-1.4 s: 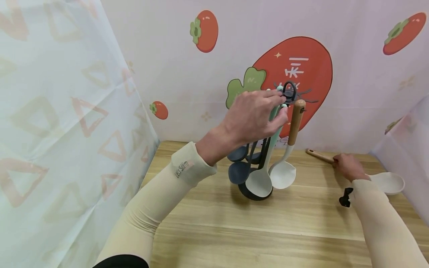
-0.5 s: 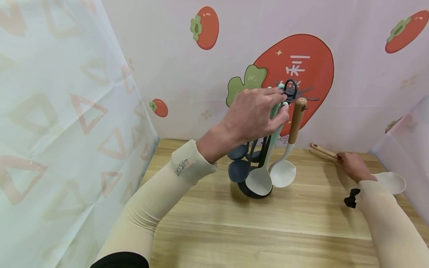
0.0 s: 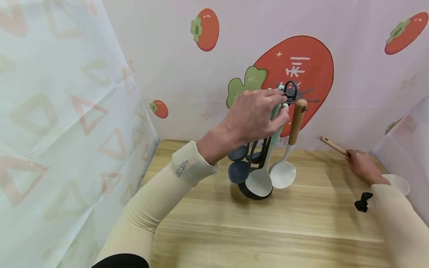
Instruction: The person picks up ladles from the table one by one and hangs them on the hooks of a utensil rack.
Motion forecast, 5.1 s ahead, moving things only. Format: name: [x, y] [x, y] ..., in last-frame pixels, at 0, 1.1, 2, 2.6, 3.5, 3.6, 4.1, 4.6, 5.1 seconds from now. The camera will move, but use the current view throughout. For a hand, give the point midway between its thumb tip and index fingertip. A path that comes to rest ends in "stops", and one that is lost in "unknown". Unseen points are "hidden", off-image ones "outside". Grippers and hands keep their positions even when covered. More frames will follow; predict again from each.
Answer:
white ladle with wooden handle: [365, 165] [377, 158] [386, 157] [383, 153] [351, 139] [349, 136] [340, 136] [336, 137] [332, 139]
right hand: [345, 157] [369, 153] [382, 151] [380, 146] [345, 131] [342, 130] [332, 129] [328, 131] [325, 133]

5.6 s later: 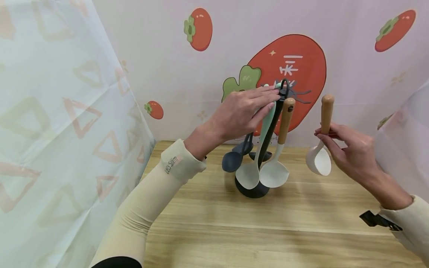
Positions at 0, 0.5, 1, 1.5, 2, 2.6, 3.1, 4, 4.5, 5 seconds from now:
white ladle with wooden handle: [324, 136] [322, 138] [320, 139] [317, 138] [312, 138] [306, 137] [302, 136] [294, 133] [292, 133] [290, 133]
right hand: [317, 132] [316, 134] [313, 135] [310, 134] [306, 133] [300, 133] [295, 132] [286, 128] stops

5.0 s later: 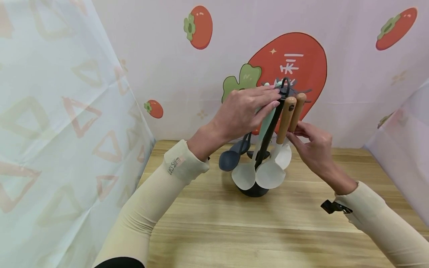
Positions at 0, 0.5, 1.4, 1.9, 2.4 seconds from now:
right hand: [285, 128] [285, 130] [285, 130] [289, 130] [298, 133]

